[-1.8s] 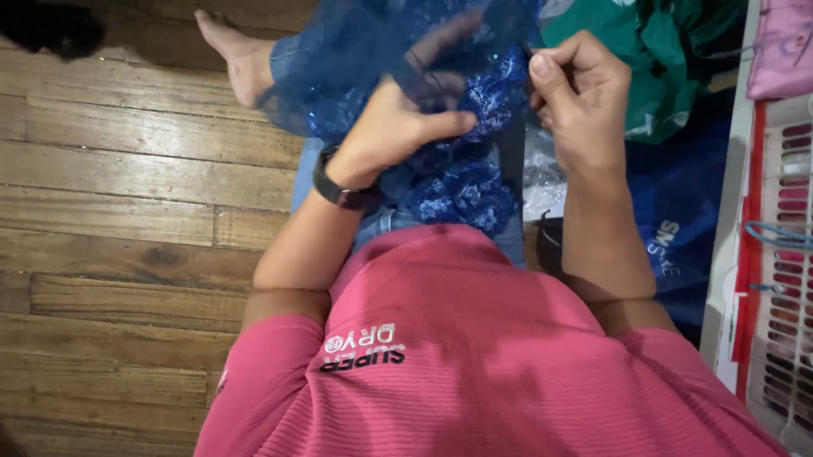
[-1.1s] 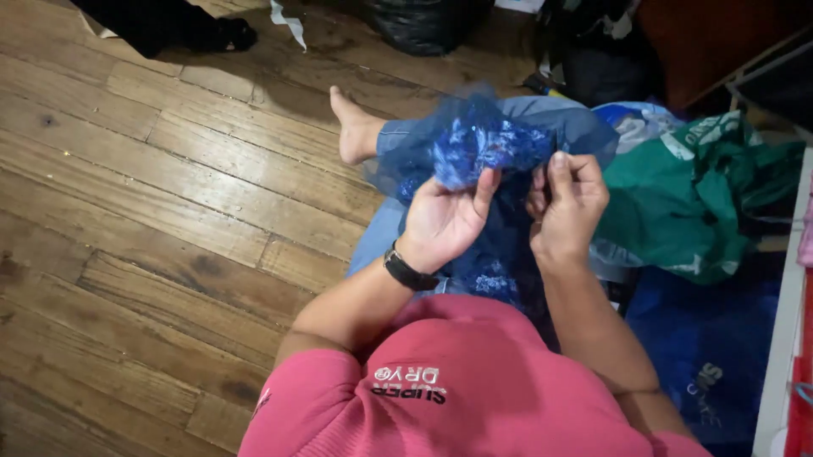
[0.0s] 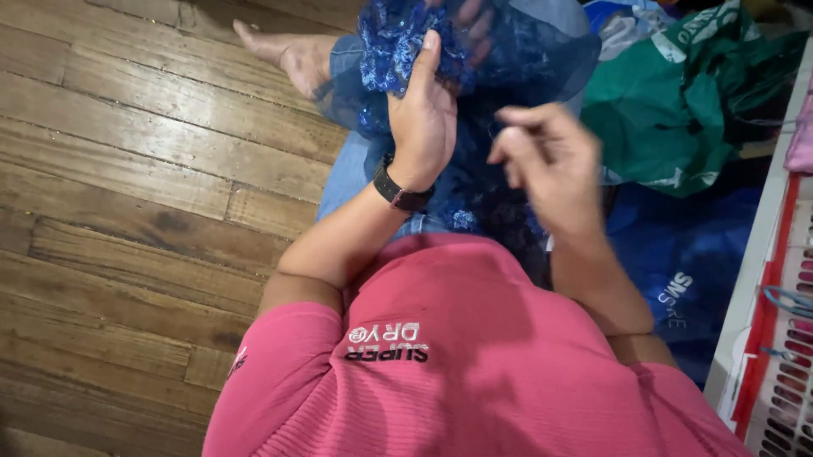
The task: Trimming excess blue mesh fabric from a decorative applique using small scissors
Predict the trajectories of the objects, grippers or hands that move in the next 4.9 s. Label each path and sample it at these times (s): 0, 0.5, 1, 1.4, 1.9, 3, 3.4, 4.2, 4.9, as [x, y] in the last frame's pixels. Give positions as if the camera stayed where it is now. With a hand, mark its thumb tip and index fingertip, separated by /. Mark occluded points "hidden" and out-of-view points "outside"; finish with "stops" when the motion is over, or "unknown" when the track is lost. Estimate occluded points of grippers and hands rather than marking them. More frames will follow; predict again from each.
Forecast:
blue mesh fabric with sequined applique: [445, 83] [434, 62] [461, 87] [465, 111] [477, 105] [467, 84] [461, 95] [458, 85] [457, 94]
small black scissors: [539, 68] [569, 63] [599, 151] [600, 163] [601, 159] [595, 46] [559, 53] [549, 111] [602, 121]
left hand: [434, 41]/[429, 14] [449, 15]/outside [483, 51]/[518, 44] [501, 77]/[498, 67] [495, 82]/[515, 52] [475, 104]/[478, 93] [485, 80]/[470, 102] [479, 72]/[472, 96] [500, 83]/[506, 59]
right hand: [507, 131]/[505, 120] [533, 75]/[549, 60] [589, 129]/[601, 139] [583, 159]/[596, 153] [586, 167]/[593, 130] [552, 45]/[571, 36] [541, 34]/[553, 39] [545, 74]/[549, 67] [580, 116]/[592, 86]

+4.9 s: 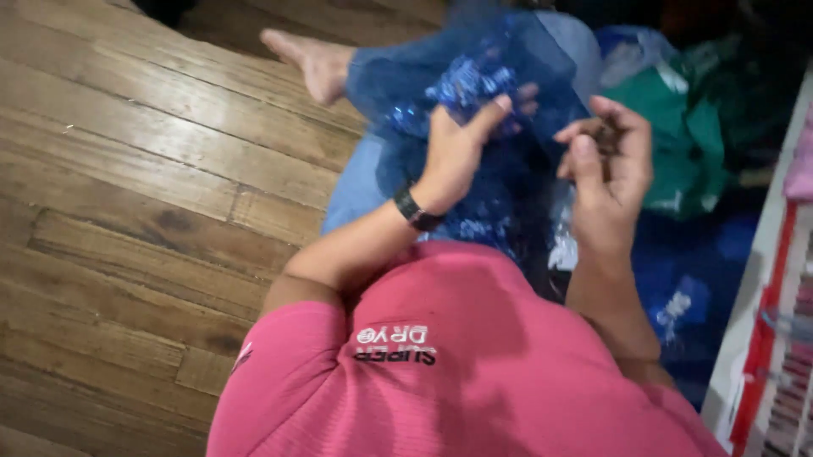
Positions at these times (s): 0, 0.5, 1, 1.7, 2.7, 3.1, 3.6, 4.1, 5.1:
blue mesh fabric with sequined applique: [467, 108] [479, 114] [483, 122] [480, 124] [483, 116] [475, 112] [482, 121] stops
small black scissors: [605, 140] [575, 156] [530, 158] [533, 146] [527, 139] [533, 134] [534, 150] [533, 133] [539, 134]
left hand: [509, 99]/[516, 78] [512, 111]/[515, 96] [520, 125]/[523, 108] [522, 133]/[522, 110] [553, 135]/[528, 111] [528, 125]/[509, 99] [517, 135]/[505, 114] [518, 139]/[507, 124] [523, 142]/[511, 115]
right hand: [584, 135]/[597, 107] [565, 150]/[556, 132] [536, 155]/[520, 154] [541, 147]/[530, 153] [543, 143]/[533, 146] [543, 140]/[535, 148] [541, 141]/[536, 161] [538, 140]/[534, 159] [546, 139]/[543, 164]

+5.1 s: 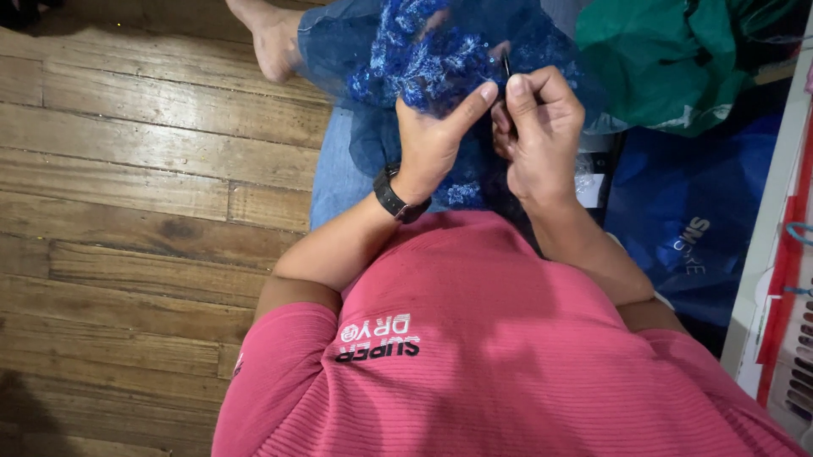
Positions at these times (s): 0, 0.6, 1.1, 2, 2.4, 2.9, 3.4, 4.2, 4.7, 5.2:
small black scissors: [507, 74] [507, 73] [511, 70] [502, 71] [496, 72] [496, 72] [501, 62] [507, 63] [508, 58] [509, 57]
left hand: [490, 86]/[472, 57] [488, 76]/[481, 50] [494, 80]/[487, 55] [475, 68]/[474, 51] [476, 71]/[470, 59] [477, 75]/[475, 65] [479, 78]/[471, 62] [480, 66]/[478, 66] [485, 72]/[478, 49] [485, 72]/[424, 2]
right hand: [516, 78]/[518, 107] [515, 77]/[520, 94] [518, 71]/[530, 85] [507, 76]/[514, 90] [503, 75]/[507, 99] [504, 75]/[508, 99] [508, 70]/[513, 96] [512, 74]/[515, 98] stops

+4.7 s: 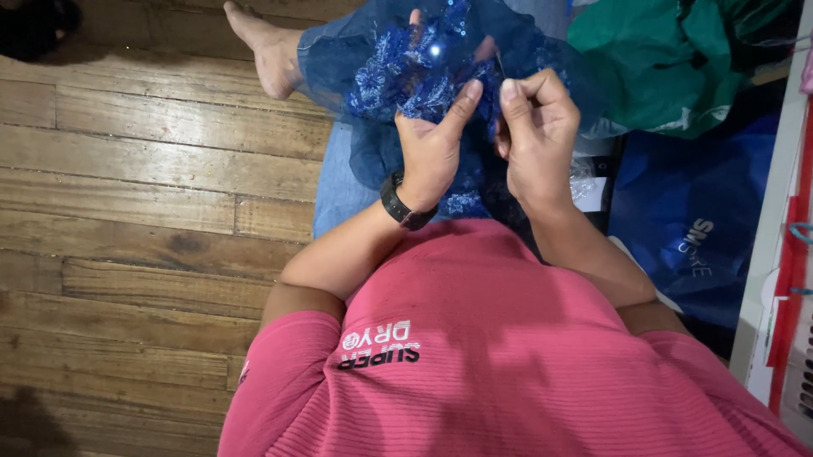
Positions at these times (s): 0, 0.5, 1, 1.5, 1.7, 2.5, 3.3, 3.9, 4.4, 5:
blue mesh fabric with sequined applique: [445, 89] [445, 91] [439, 91] [436, 91] [436, 93] [435, 95] [436, 95] [437, 95] [443, 98] [436, 103]
small black scissors: [502, 74] [503, 72] [497, 69] [506, 69] [503, 72] [503, 72] [500, 79] [501, 79] [530, 78] [512, 89]
left hand: [479, 87]/[472, 65] [480, 87]/[418, 23] [469, 86]/[468, 55] [472, 93]/[469, 68] [473, 92]/[473, 65] [472, 93]/[468, 68] [474, 98]/[466, 67] [476, 100]/[473, 73] [442, 84]/[414, 53] [472, 94]/[458, 66]
right hand: [507, 84]/[511, 109] [509, 79]/[514, 107] [506, 74]/[515, 99] [512, 72]/[525, 84] [510, 73]/[525, 85] [509, 75]/[528, 83] [508, 82]/[519, 86] [505, 80]/[518, 85] [516, 81]/[525, 83] [501, 96]/[514, 90]

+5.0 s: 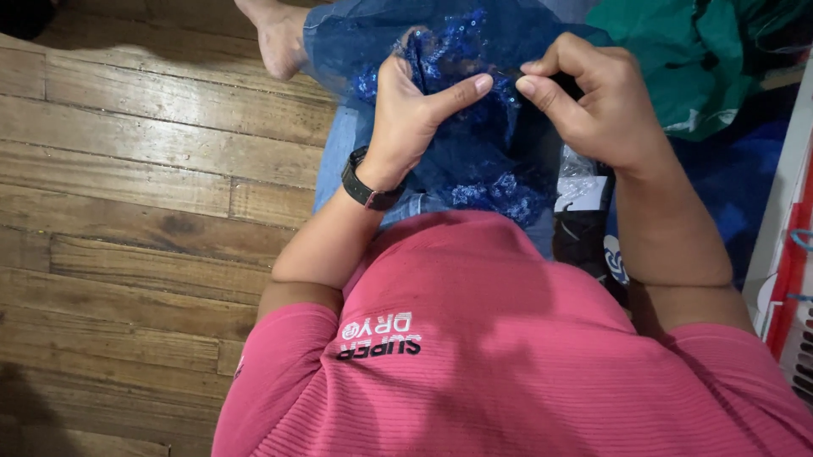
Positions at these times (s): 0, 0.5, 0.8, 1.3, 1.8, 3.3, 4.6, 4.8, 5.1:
blue mesh fabric with sequined applique: [455, 86] [457, 86] [457, 87] [457, 86] [458, 86] [451, 80] [480, 78] [486, 70] [496, 80]
small black scissors: [531, 76] [522, 76] [519, 76] [517, 76] [524, 77] [520, 78] [635, 67] [663, 72] [584, 52]
left hand: [493, 78]/[479, 48] [496, 78]/[475, 52] [495, 78]/[475, 57] [497, 78]/[473, 65] [502, 83]/[485, 55] [504, 86]/[453, 80] [503, 7]/outside [497, 16]/outside [521, 28]/outside
right hand: [520, 83]/[533, 78] [517, 83]/[525, 81] [516, 83]/[526, 86] [517, 81]/[528, 91] [523, 81]/[536, 86] [525, 78]/[536, 87] [616, 82]/[615, 38] [602, 85]/[642, 19] [562, 69]/[572, 17]

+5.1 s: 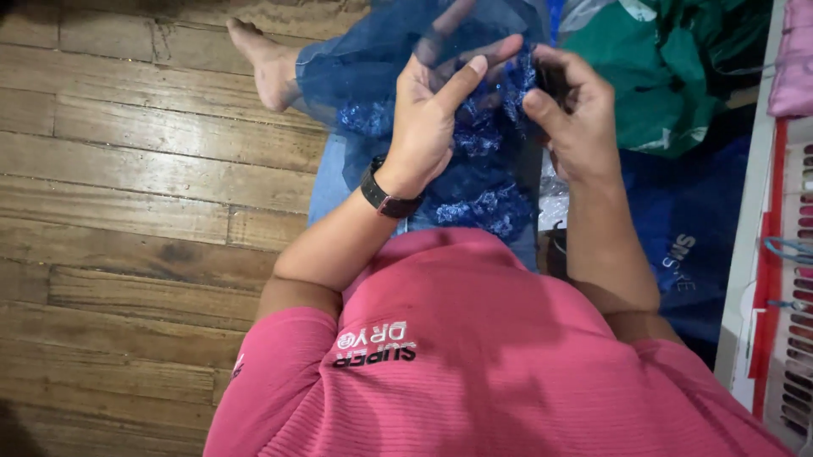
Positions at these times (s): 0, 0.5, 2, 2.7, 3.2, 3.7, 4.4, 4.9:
blue mesh fabric with sequined applique: [467, 108] [479, 111] [471, 111] [469, 110] [470, 108] [457, 78] [445, 91] [440, 112]
small black scissors: [546, 81] [605, 82] [522, 93] [515, 83] [515, 81] [513, 77] [527, 77] [520, 84]
left hand: [484, 62]/[471, 5] [496, 76]/[471, 13] [500, 81]/[474, 20] [499, 79]/[469, 22] [500, 80]/[469, 21] [503, 77]/[467, 3] [501, 72]/[484, 29] [445, 63]/[402, 3]
right hand: [527, 96]/[534, 51] [565, 70]/[599, 37] [525, 99]/[527, 86] [521, 93]/[520, 86] [522, 93]/[522, 88] [526, 86]/[524, 97] [530, 74]/[532, 84] [524, 71]/[517, 70]

